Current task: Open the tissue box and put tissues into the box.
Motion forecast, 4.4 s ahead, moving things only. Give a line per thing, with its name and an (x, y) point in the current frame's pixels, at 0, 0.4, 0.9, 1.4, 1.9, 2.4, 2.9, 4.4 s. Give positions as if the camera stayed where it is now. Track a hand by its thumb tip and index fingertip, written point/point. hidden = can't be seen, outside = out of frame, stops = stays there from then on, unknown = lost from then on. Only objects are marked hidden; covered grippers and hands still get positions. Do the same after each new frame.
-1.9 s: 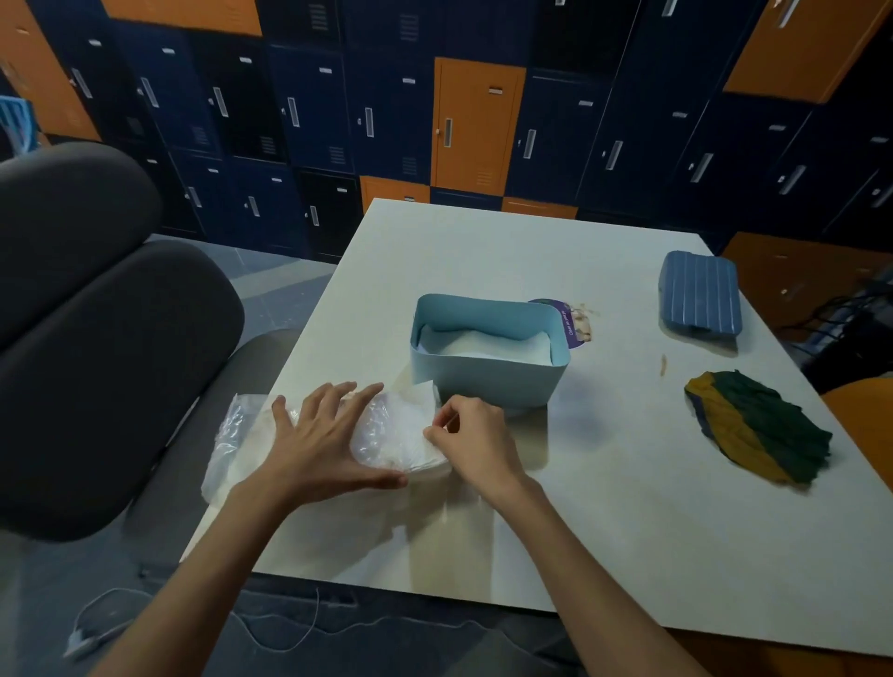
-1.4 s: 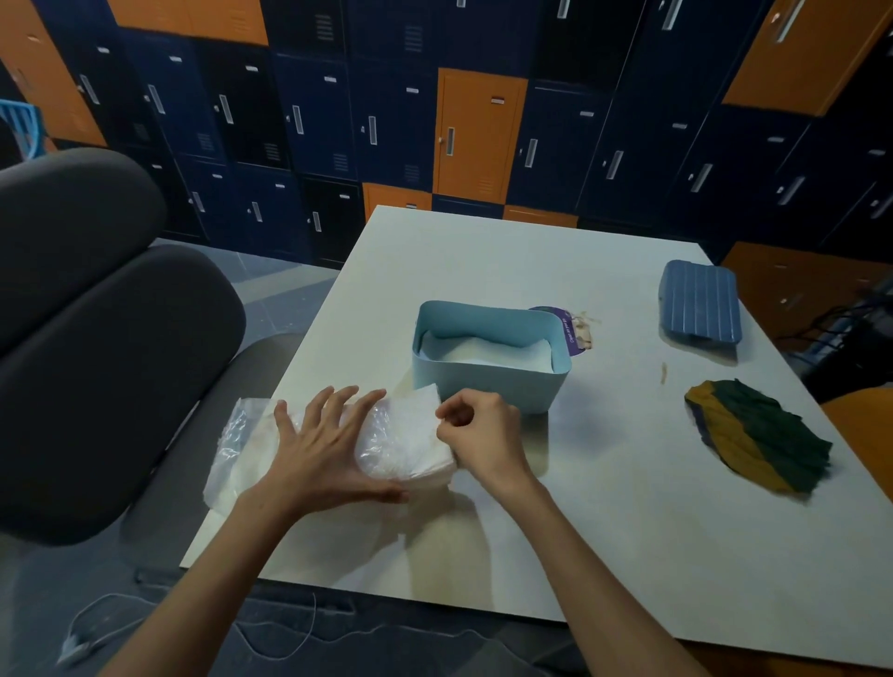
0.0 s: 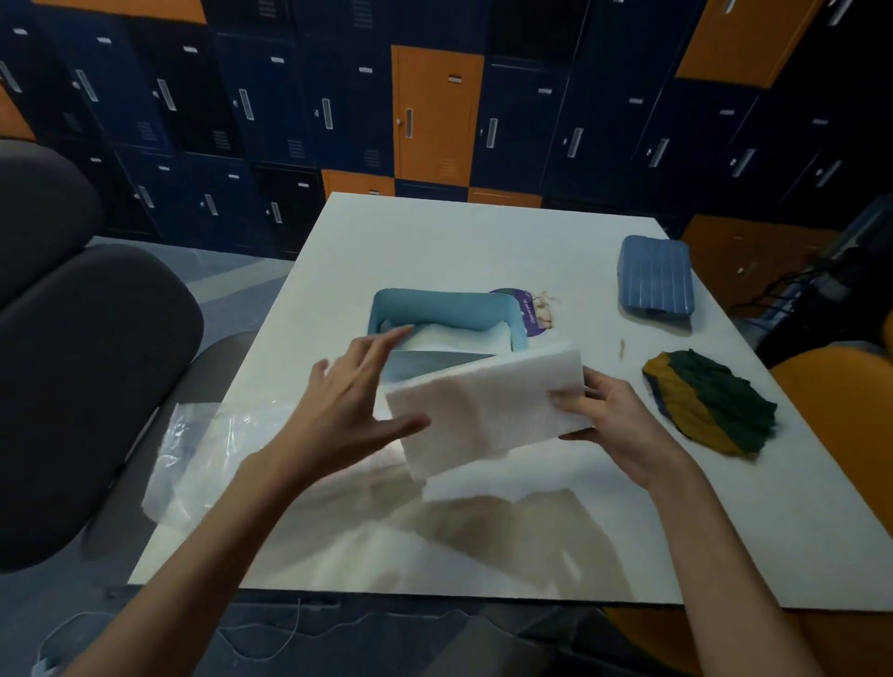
stack of white tissues: (486, 408) (567, 409) (569, 411) (561, 403) (454, 316) (447, 328) (449, 335) (437, 338)
left hand: (438, 420)/(410, 322) (495, 408)/(493, 397) (496, 408)/(501, 392) (484, 404)/(478, 399) (391, 325)/(374, 314) (387, 324)/(372, 307) (378, 301)/(385, 299) (329, 410)/(309, 381)
right hand: (549, 398)/(545, 368) (619, 430)/(627, 404) (618, 428)/(628, 407) (622, 423)/(621, 407) (524, 309)/(535, 314) (517, 317)/(517, 313) (511, 309)/(497, 302) (406, 423)/(410, 422)

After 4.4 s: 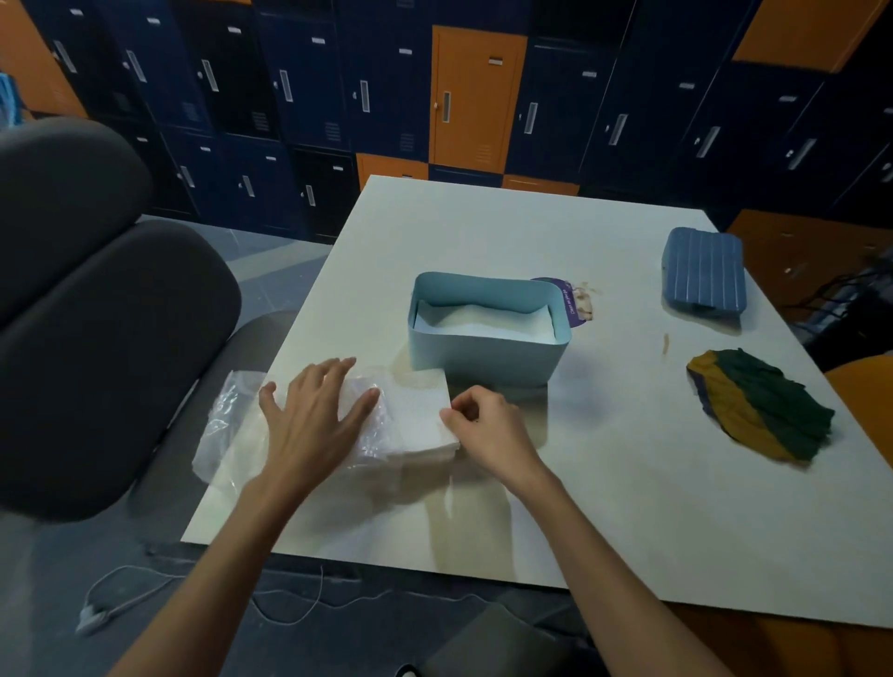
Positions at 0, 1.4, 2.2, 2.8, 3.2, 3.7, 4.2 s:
stack of white tissues: (400, 412) (448, 400) (476, 400) (501, 396) (533, 402) (620, 404) (656, 425)
left hand: (370, 389)/(351, 360) (410, 466)/(391, 355) (423, 464)/(407, 356) (440, 425)/(414, 349) (457, 419)/(441, 352) (588, 364)/(577, 326) (626, 400)/(630, 410)
right hand: (446, 407)/(449, 406) (484, 383)/(486, 378) (512, 398)/(515, 385) (549, 390)/(546, 384) (599, 387)/(596, 380) (706, 392)/(696, 362) (739, 364)/(736, 343)

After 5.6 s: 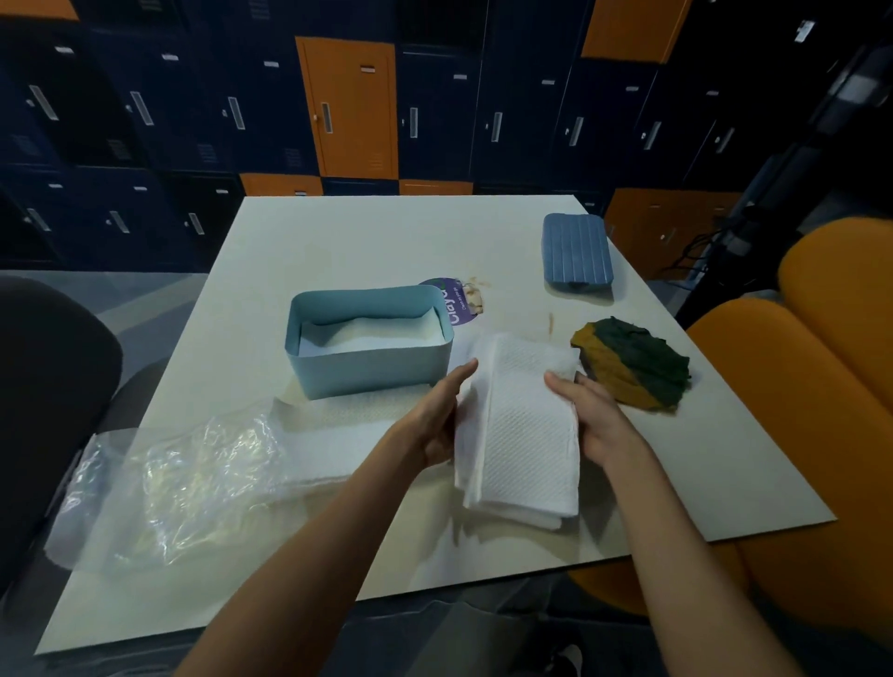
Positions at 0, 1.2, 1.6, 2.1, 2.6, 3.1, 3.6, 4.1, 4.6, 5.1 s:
stack of white tissues: (519, 426) (545, 357) (575, 373) (573, 398) (575, 396) (585, 396) (490, 298) (372, 314) (365, 328) (361, 334)
left hand: (483, 364)/(496, 394) (523, 352)/(532, 318) (532, 379)/(530, 353) (517, 356)/(518, 360) (466, 325)/(488, 353) (515, 404)/(509, 390) (425, 275)/(428, 283) (314, 325)/(293, 329) (317, 346)/(285, 332) (299, 353)/(306, 324)
right hand: (541, 378)/(537, 369) (544, 348)/(567, 308) (604, 354)/(605, 332) (617, 414)/(621, 381) (625, 394)/(636, 371) (623, 396)/(630, 371) (551, 293)/(543, 285) (432, 291)/(439, 295) (431, 317)/(433, 310) (438, 311)/(424, 317)

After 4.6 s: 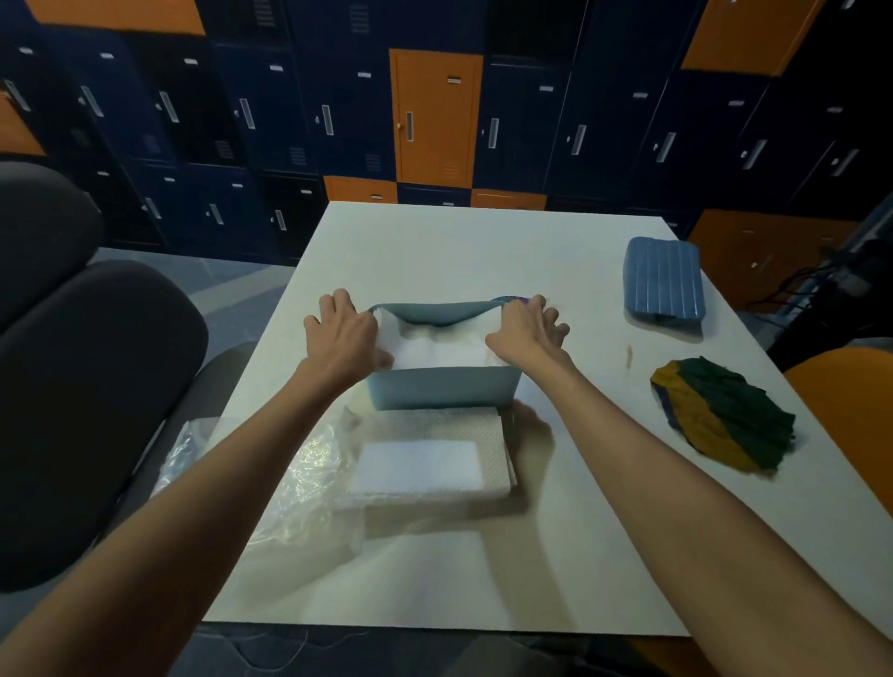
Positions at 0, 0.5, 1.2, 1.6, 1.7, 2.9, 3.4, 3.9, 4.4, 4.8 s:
stack of white tissues: hidden hidden hidden (433, 448) (433, 449) (478, 418) (550, 423) (640, 408) (672, 408) (664, 425)
left hand: (389, 357)/(360, 340) (371, 362)/(379, 334) (399, 337)/(390, 327) (420, 485)/(391, 393) (423, 489)/(393, 399) (468, 459)/(434, 353) (548, 402)/(558, 383) (624, 402)/(616, 350) (647, 385)/(652, 375) (597, 400)/(588, 389)
right hand: (505, 339)/(507, 332) (513, 334)/(500, 340) (507, 346)/(503, 353) (486, 430)/(499, 435) (477, 432)/(490, 433) (516, 415)/(522, 390) (654, 360)/(629, 342) (655, 384)/(670, 362) (693, 380)/(712, 320) (724, 442)/(742, 421)

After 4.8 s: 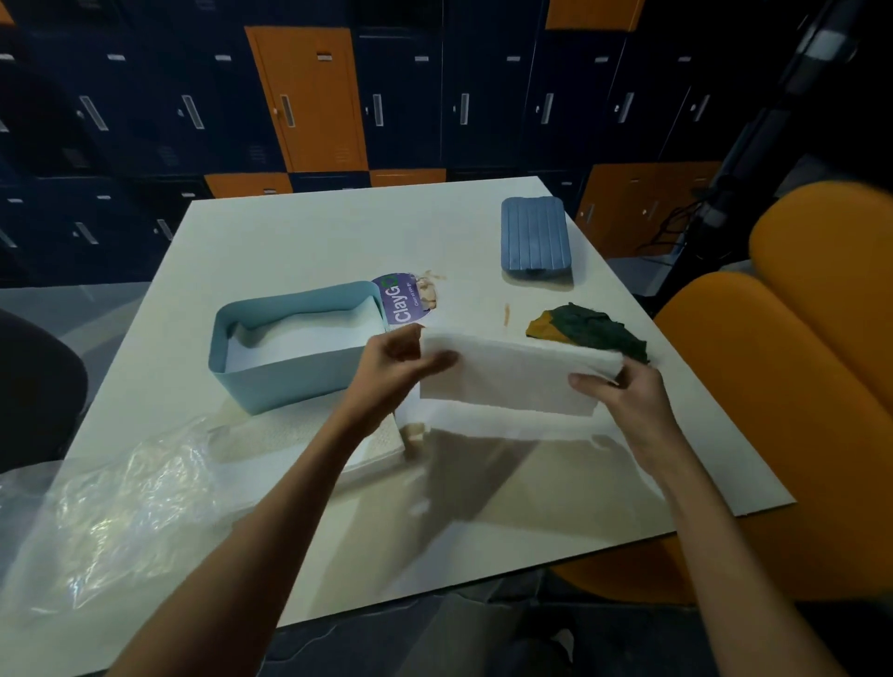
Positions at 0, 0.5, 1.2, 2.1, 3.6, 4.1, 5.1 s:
stack of white tissues: (516, 373) (519, 379) (352, 281) (276, 333) (258, 338) stops
stack of white tissues: hidden hidden hidden hidden (317, 437) (314, 421) (472, 373)
left hand: (453, 361)/(447, 352) (452, 375)/(451, 371) (282, 287)/(282, 291) (229, 345)/(228, 303) (276, 480)/(265, 411) (297, 495)/(268, 389) (390, 382)/(396, 369)
right hand: (570, 377)/(580, 355) (573, 383)/(577, 365) (440, 280)/(445, 276) (374, 289)/(354, 275) (371, 402)/(381, 402) (352, 393)/(359, 381) (533, 368)/(531, 335)

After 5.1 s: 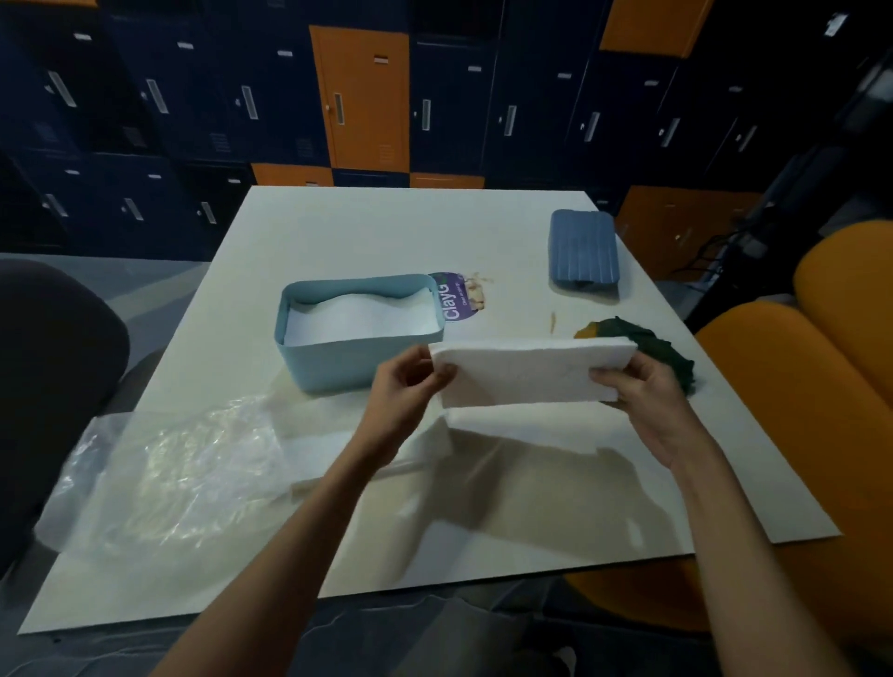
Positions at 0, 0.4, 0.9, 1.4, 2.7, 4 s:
stack of white tissues: (530, 373) (550, 392) (494, 307) (359, 307) (344, 314) (344, 314)
stack of white tissues: (335, 440) (335, 440) (335, 440) (335, 440) (335, 440) (387, 415)
left hand: (450, 373)/(456, 362) (476, 384)/(471, 388) (407, 307)/(405, 294) (286, 312)/(286, 299) (282, 297)/(270, 267) (406, 460)/(381, 374)
right hand: (589, 374)/(589, 342) (596, 409)/(590, 386) (556, 333)/(550, 323) (437, 299)/(439, 302) (446, 278)/(443, 259) (418, 415)/(429, 414)

